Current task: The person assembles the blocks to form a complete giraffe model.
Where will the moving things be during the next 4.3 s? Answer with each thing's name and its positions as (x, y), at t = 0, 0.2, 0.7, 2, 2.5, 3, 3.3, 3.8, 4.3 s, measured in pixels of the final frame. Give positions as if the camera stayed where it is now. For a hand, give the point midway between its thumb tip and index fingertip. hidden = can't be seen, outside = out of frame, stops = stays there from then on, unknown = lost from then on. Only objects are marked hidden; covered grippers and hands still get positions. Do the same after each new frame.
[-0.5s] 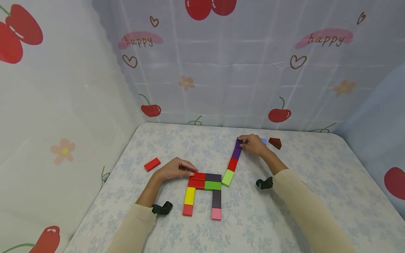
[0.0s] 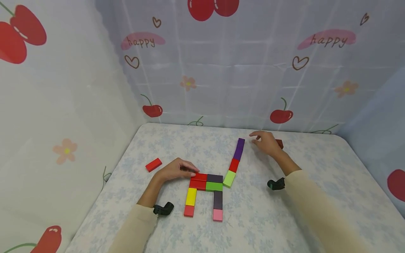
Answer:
small light blue block: (264, 142) (264, 143) (263, 143) (247, 137) (243, 136) stops
right hand: (253, 139) (261, 140) (265, 142) (251, 135) (246, 134) (245, 134) (244, 134) (246, 134) (256, 136)

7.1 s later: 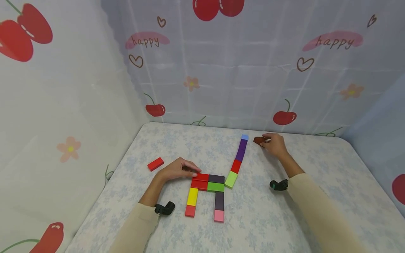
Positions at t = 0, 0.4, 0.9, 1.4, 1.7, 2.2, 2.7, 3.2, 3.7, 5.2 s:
left hand: (200, 174) (200, 174) (200, 174) (200, 174) (200, 174) (200, 174) (200, 174) (200, 174) (200, 174) (164, 159)
right hand: (263, 140) (260, 138) (259, 138) (258, 137) (259, 137) (263, 138) (260, 146) (245, 164) (239, 173) (237, 174)

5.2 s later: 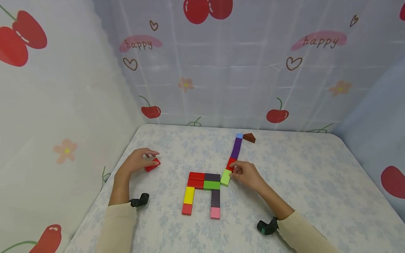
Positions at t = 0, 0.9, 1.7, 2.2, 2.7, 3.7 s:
red rectangular block: (153, 164) (161, 166) (170, 170) (176, 175) (180, 176) (180, 177)
left hand: (160, 159) (164, 166) (174, 172) (179, 177) (184, 179) (184, 180)

